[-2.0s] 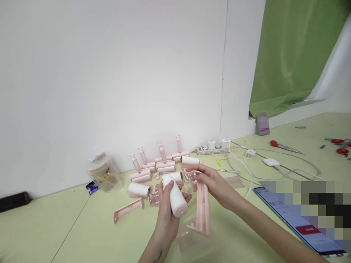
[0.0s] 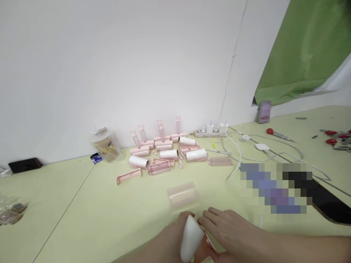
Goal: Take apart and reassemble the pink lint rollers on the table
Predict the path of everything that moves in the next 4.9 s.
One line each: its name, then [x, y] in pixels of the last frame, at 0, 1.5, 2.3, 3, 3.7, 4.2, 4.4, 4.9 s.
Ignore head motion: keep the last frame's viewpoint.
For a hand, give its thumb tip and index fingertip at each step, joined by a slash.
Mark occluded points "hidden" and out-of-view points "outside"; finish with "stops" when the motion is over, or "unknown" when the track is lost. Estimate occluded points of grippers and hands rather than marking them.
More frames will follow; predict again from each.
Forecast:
white adhesive lint roll: [191, 237] [182, 196] [182, 202] stops
pink roller frame: [204, 247] [183, 186] [181, 194] stops
translucent roller cover: [183, 196] [181, 203] [183, 206] stops
translucent pink handle: [159, 168] [159, 168] [159, 168] [159, 168] [160, 173] [179, 154] [184, 178] [185, 187]
left hand: outside/[200, 225] [176, 211]/[169, 187] [172, 211]/[170, 191] stops
right hand: [213, 246]/[204, 236] [190, 190]/[184, 180] [177, 167]/[174, 164] [156, 167]/[155, 163] [153, 170]/[152, 167] [178, 144]/[171, 151] [187, 181]/[182, 178] [189, 188]/[184, 195]

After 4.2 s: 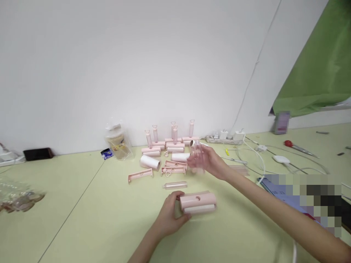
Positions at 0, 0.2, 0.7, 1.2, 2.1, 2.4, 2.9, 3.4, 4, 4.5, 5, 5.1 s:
white adhesive lint roll: [199, 210] [199, 209] [199, 208] [200, 209] [199, 210] [199, 211] [196, 210] [196, 214] [202, 213] [201, 215] [203, 217] [205, 217]
pink roller frame: [198, 200] [197, 200] [197, 200] [199, 201] [198, 201] [197, 201] [194, 201] [195, 204] [204, 205] [204, 206] [206, 207] [208, 208]
translucent roller cover: [200, 214] [199, 213] [200, 213] [201, 213] [200, 214] [200, 215] [197, 215] [197, 219] [201, 217] [200, 220] [202, 221] [204, 221]
translucent pink handle: [199, 157] [204, 183] [203, 193] [200, 192] [203, 188] [205, 192] [204, 189] [195, 191] [191, 192] [194, 192] stops
pink heart-shaped handle cap: [193, 168] [193, 168] [193, 168] [193, 168] [193, 168] [193, 168] [193, 168] [194, 167] [199, 179] stops
left hand: [186, 217]/[184, 196] [187, 217]/[184, 196] [188, 217]/[185, 195] [189, 217]/[185, 195] [187, 216]/[185, 195] [190, 219]/[185, 196] [191, 221]/[186, 197] [185, 226]/[173, 184] [205, 194]/[200, 195] [203, 195]/[201, 198] [210, 195]/[204, 194] [204, 185]/[202, 195]
right hand: [198, 147]/[188, 154] [208, 187]/[201, 182] [210, 195]/[203, 201] [205, 193]/[200, 201] [203, 197]/[190, 188] [199, 181]/[205, 193] [192, 179]/[199, 192] [192, 170]/[193, 165] [200, 184]/[194, 179] [194, 184]/[191, 183] [194, 182]/[195, 186] [194, 184]/[196, 185]

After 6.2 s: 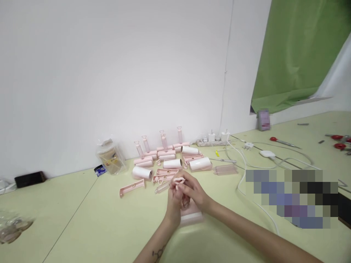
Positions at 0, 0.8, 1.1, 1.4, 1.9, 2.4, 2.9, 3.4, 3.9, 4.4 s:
white adhesive lint roll: [190, 218] [114, 178] [129, 178] [134, 175] [137, 174] stops
pink roller frame: [190, 210] [112, 172] [127, 173] [132, 171] [136, 169] stops
translucent roller cover: [191, 222] [115, 181] [129, 181] [134, 178] [137, 177] stops
translucent pink handle: [185, 200] [108, 164] [120, 164] [127, 161] [131, 160] stops
pink heart-shaped handle cap: [179, 181] [105, 154] [116, 154] [123, 151] [127, 151] stops
translucent pink handle: [163, 188] [163, 188] [163, 188] [163, 188] [175, 200] [186, 210] [192, 216] [188, 186] stops
white adhesive lint roll: [142, 173] [142, 173] [142, 173] [142, 173] [142, 173] [154, 172] [161, 165] [182, 211] [192, 218] [202, 199]
pink roller frame: [133, 187] [133, 187] [133, 187] [133, 187] [145, 192] [152, 196] stops
translucent roller cover: hidden [147, 175] [147, 175] [147, 175] [147, 175] [157, 178] [171, 169] [180, 196] [191, 227] [204, 204]
left hand: [181, 185]/[186, 193] [111, 183]/[110, 175] [124, 176]/[122, 172] [129, 175]/[122, 166] [137, 200]/[140, 193] [155, 181]/[156, 175] [164, 175]/[163, 174] [199, 227]/[203, 213] [183, 210]/[175, 197] [201, 176]/[191, 186]
right hand: [180, 184]/[176, 186] [197, 194]/[195, 197] [195, 200]/[194, 204] [195, 202]/[193, 206] [187, 193]/[176, 192] [181, 177]/[173, 178] [201, 218]/[195, 214] [199, 196]/[191, 190] [199, 198]/[189, 199] [205, 187]/[194, 202]

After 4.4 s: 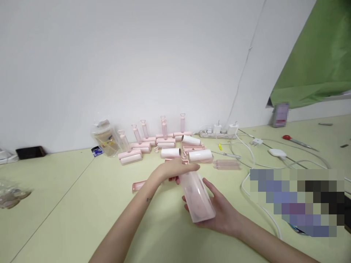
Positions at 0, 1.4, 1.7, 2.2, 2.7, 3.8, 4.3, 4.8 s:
white adhesive lint roll: [196, 194] [181, 238] [165, 230] [170, 232] [160, 233] [201, 219] [200, 215] [199, 209]
translucent roller cover: [199, 200] [178, 197] stops
round pink end cap: hidden hidden [201, 206] [187, 223] [179, 226] [187, 210] hidden hidden
left hand: [199, 169]/[186, 178] [179, 223]/[180, 198] [185, 242]/[181, 217] [195, 252]/[190, 218] [186, 245]/[179, 217] unknown
right hand: [202, 181]/[187, 194] [193, 220]/[181, 226] [196, 199]/[191, 192] [199, 245]/[195, 253] [202, 230]/[204, 220] outside/[184, 206] unknown

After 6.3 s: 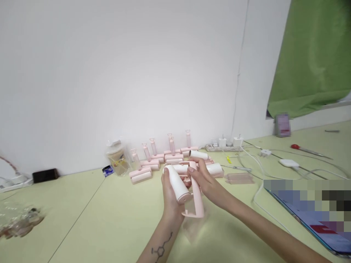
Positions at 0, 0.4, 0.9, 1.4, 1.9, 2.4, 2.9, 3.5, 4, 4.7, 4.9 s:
white adhesive lint roll: [178, 184] [184, 190] [190, 214] [202, 262] outside [193, 252] [205, 235] [210, 243] [206, 244] [210, 242] [213, 245]
pink roller frame: [196, 191] [201, 193] [204, 220] outside outside [208, 248] [213, 221] [211, 229] [206, 234] [207, 231] [210, 232]
translucent roller cover: [195, 226] [195, 226] [195, 226] [195, 226] [195, 226] [195, 226] [203, 237] [214, 251] [208, 250] [211, 248] [214, 251]
round pink end cap: [185, 198] [192, 211] [192, 246] hidden hidden hidden hidden hidden hidden hidden hidden
round pink end cap: hidden [177, 167] [186, 186] [208, 243] [209, 259] [202, 237] [190, 202] hidden hidden hidden hidden
left hand: [169, 166]/[176, 173] [179, 171]/[185, 175] [210, 214]/[190, 182] outside/[213, 246] outside outside/[206, 245] outside/[188, 202] outside/[196, 227] [197, 259]/[196, 226] [196, 254]/[196, 222] [195, 259]/[190, 215]
right hand: [190, 166]/[187, 163] [192, 168]/[189, 165] [197, 189]/[192, 180] outside/[216, 261] outside [213, 257]/[208, 241] [214, 230]/[204, 210] [215, 235]/[205, 224] [214, 245]/[206, 236] [226, 160]/[226, 163] [227, 175]/[232, 175]

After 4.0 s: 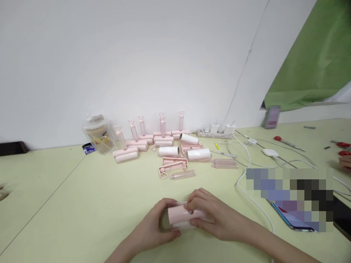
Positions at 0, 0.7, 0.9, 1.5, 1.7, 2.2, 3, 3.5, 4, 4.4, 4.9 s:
white adhesive lint roll: [186, 223] [189, 220] [192, 222] [191, 221] [191, 222] [192, 223] [181, 221] [185, 232] [186, 227] stops
pink roller frame: [188, 214] [188, 211] [190, 212] [190, 212] [189, 212] [189, 213] [180, 209] [190, 218] [191, 214] stops
translucent roller cover: [188, 228] [190, 226] [193, 228] [192, 227] [192, 228] [192, 229] [181, 227] [185, 238] [186, 232] stops
translucent pink handle: [225, 166] [225, 166] [222, 165] [204, 198] [200, 205] [191, 202] [182, 192] stops
pink heart-shaped handle cap: [163, 175] [163, 175] [163, 175] [163, 175] [163, 175] [163, 175] [163, 175] [163, 175] [164, 172] [163, 174] [185, 172]
left hand: [175, 235]/[178, 207] [175, 230]/[178, 202] [174, 235]/[173, 196] [178, 235]/[178, 203] [178, 235]/[178, 203] [179, 236]/[179, 203] [166, 248]/[165, 192] [203, 187]/[185, 197] [201, 187]/[183, 196] [203, 188]/[185, 199] [206, 197]/[187, 201]
right hand: [193, 225]/[188, 217] [217, 146]/[215, 148] [214, 160]/[218, 161] [205, 203]/[201, 200] [199, 208]/[205, 209] [198, 204]/[194, 211] [191, 161]/[188, 161] [190, 155]/[187, 161] [161, 177]/[161, 175] [158, 177]/[161, 175] [185, 164]/[185, 165]

